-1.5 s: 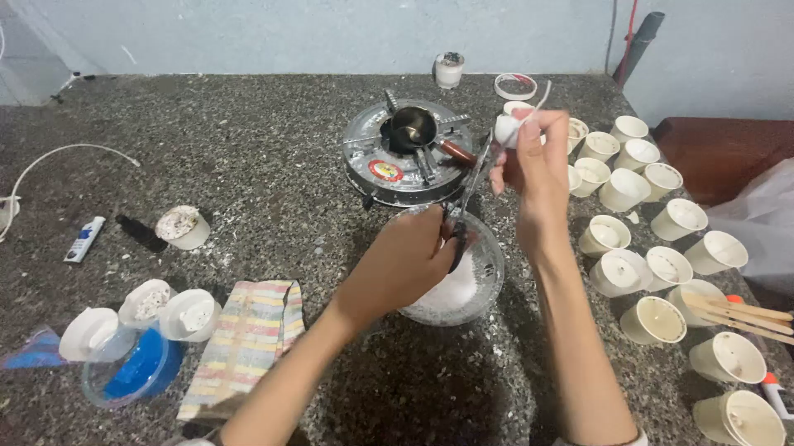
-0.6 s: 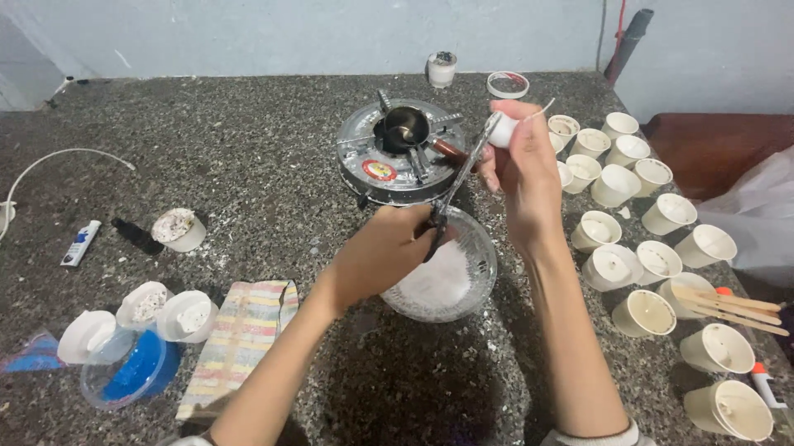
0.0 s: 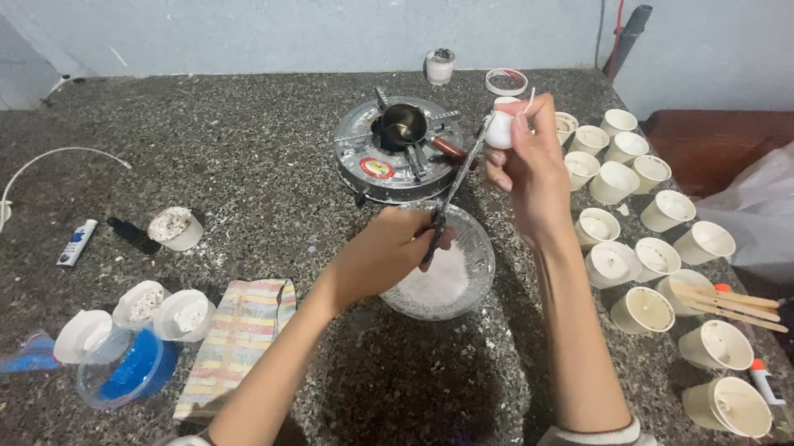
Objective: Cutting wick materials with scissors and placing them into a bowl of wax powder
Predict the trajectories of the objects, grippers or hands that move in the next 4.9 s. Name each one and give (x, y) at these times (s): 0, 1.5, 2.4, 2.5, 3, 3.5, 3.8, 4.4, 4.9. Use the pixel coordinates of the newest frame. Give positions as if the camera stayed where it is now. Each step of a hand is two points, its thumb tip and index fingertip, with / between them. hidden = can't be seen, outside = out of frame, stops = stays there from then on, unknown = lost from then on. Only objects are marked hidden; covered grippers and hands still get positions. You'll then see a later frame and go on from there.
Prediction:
left hand: (436, 227)/(442, 249) (434, 228)/(429, 240) (444, 235)/(437, 237) (443, 236)/(438, 249) (448, 236)/(439, 255) (453, 230)/(443, 253) (457, 237)/(452, 274) (464, 232)/(462, 266) (470, 237)/(467, 275)
right hand: (521, 110)/(504, 107) (527, 116)/(488, 103) (516, 123)/(494, 116) (522, 119)/(496, 114) (514, 125)/(507, 115) (506, 128)/(507, 122) (513, 123)/(510, 119) (533, 113)/(511, 119) (531, 111)/(503, 116)

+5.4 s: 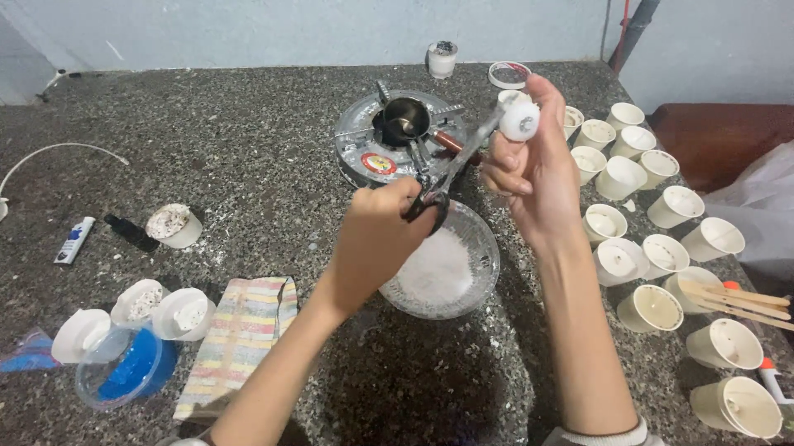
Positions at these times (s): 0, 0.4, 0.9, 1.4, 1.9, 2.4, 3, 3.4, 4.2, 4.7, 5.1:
black-handled scissors: (452, 173) (429, 155) (447, 167) (456, 188) (458, 195) (458, 197) (456, 187) stops
small white candle with wick: (519, 119) (516, 120) (512, 117) (526, 109) (511, 117) (508, 119) (511, 121) (506, 120) (515, 123) (504, 132) (499, 129)
left hand: (442, 206)/(410, 223) (443, 202)/(446, 199) (443, 218)/(429, 228) (449, 226)/(429, 232) (450, 228)/(428, 228) (450, 236)/(439, 242) (444, 225)/(429, 225) stops
right hand: (547, 95)/(520, 91) (550, 100)/(496, 113) (544, 98)/(494, 114) (550, 99)/(533, 108) (537, 105)/(530, 113) (533, 102)/(529, 109) (545, 99)/(523, 107) (538, 104)/(517, 110) (558, 101)/(518, 104) (540, 100)/(513, 113) (529, 103)/(511, 114)

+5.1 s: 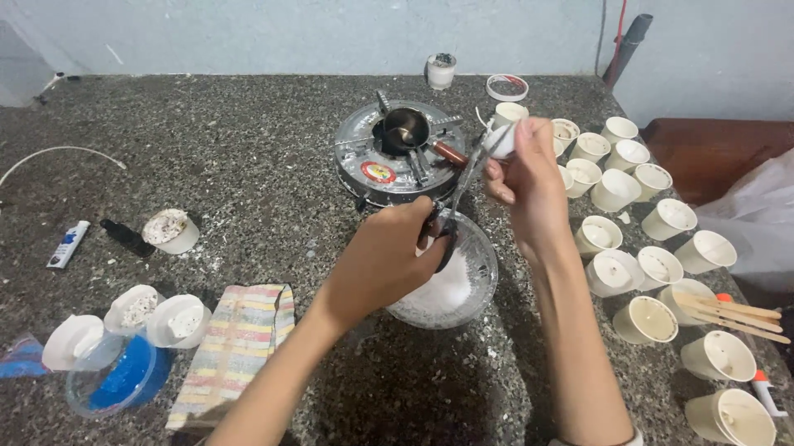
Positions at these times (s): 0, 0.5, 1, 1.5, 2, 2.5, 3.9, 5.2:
small white candle with wick: (500, 141) (500, 136) (507, 127) (498, 128) (485, 132) (497, 132) (494, 136) (501, 134)
left hand: (441, 236)/(433, 235) (444, 233)/(426, 229) (438, 234)/(426, 235) (429, 227)/(423, 229) (429, 229)/(418, 233) (434, 235)/(423, 233) (424, 230)/(417, 232) (422, 229)/(411, 226)
right hand: (530, 117)/(512, 127) (529, 122)/(501, 120) (527, 120)/(510, 110) (509, 129)/(498, 107) (484, 142)/(486, 116) (488, 146)/(498, 108) (498, 139)/(495, 113) (499, 138)/(504, 106)

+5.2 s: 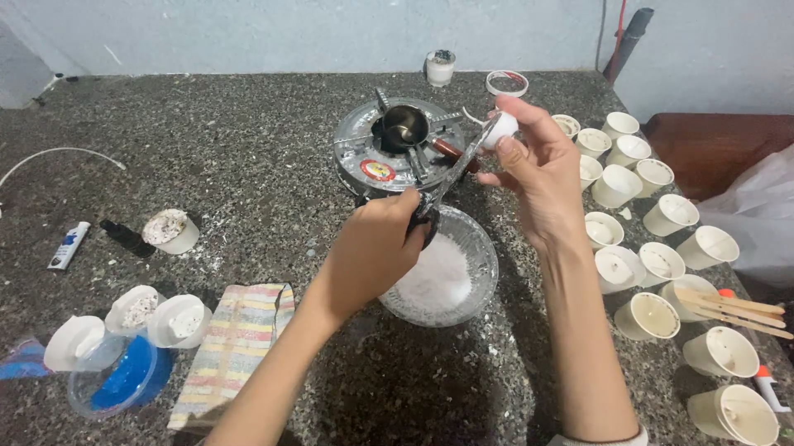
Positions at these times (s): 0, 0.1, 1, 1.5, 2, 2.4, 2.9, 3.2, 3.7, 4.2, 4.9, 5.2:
small white candle with wick: (500, 130) (497, 128) (493, 126) (491, 129) (490, 127) (495, 129) (491, 130) (489, 133) (486, 134) (494, 130) (487, 138) (484, 138)
left hand: (421, 227)/(410, 224) (428, 231)/(415, 229) (425, 227)/(415, 221) (428, 229)/(417, 221) stops
right hand: (498, 134)/(503, 102) (497, 133)/(504, 95) (494, 133)/(500, 94) (488, 135)/(494, 99) (494, 129)/(492, 96) (509, 123)/(500, 100) (500, 127)/(498, 101) (493, 133)/(497, 103) (481, 146)/(493, 106) (512, 124)/(497, 107) (504, 133)/(484, 130) (501, 130)/(485, 125)

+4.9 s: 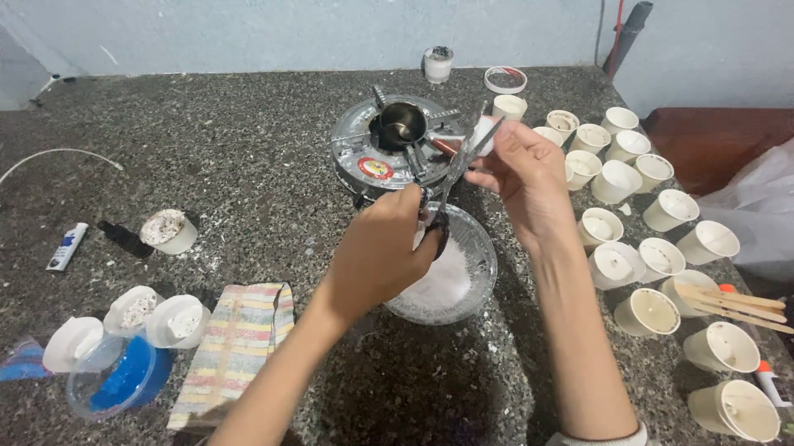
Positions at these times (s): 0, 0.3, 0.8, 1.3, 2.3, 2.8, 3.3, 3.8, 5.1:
black-handled scissors: (448, 187) (446, 187) (445, 184) (448, 182) (444, 215) (449, 236) (441, 234) (437, 231) (445, 233)
small white candle with wick: (484, 135) (481, 135) (486, 127) (482, 134) (490, 169) (485, 194) stops
left hand: (434, 230)/(420, 224) (431, 231)/(417, 227) (432, 230)/(419, 230) (423, 223)/(413, 228) (422, 262)/(418, 270) (434, 272)/(414, 257) (426, 270)/(422, 279) (417, 266)/(414, 263) (430, 276)/(413, 268)
right hand: (501, 130)/(481, 127) (497, 126)/(482, 122) (501, 127)/(496, 110) (506, 115)/(467, 123) (495, 169)/(488, 149) (496, 182)/(484, 185) (497, 184)/(483, 178) (494, 188)/(481, 174) (497, 185)/(471, 190)

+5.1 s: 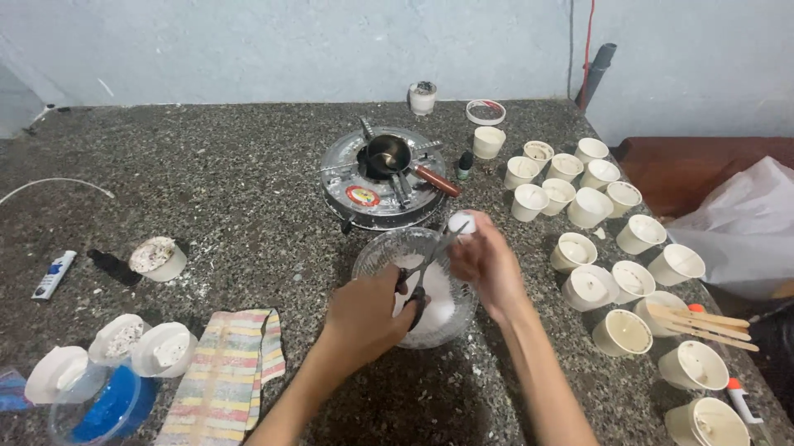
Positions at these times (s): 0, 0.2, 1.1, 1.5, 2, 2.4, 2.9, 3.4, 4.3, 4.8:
right hand: (476, 213)/(453, 218) (475, 216)/(452, 263) (469, 222)/(448, 226) (476, 220)/(459, 213) (477, 217)/(450, 209) (479, 216)/(463, 215) (472, 215)/(460, 212) (471, 221)/(458, 214) (477, 218)/(456, 222) (474, 221)/(453, 215)

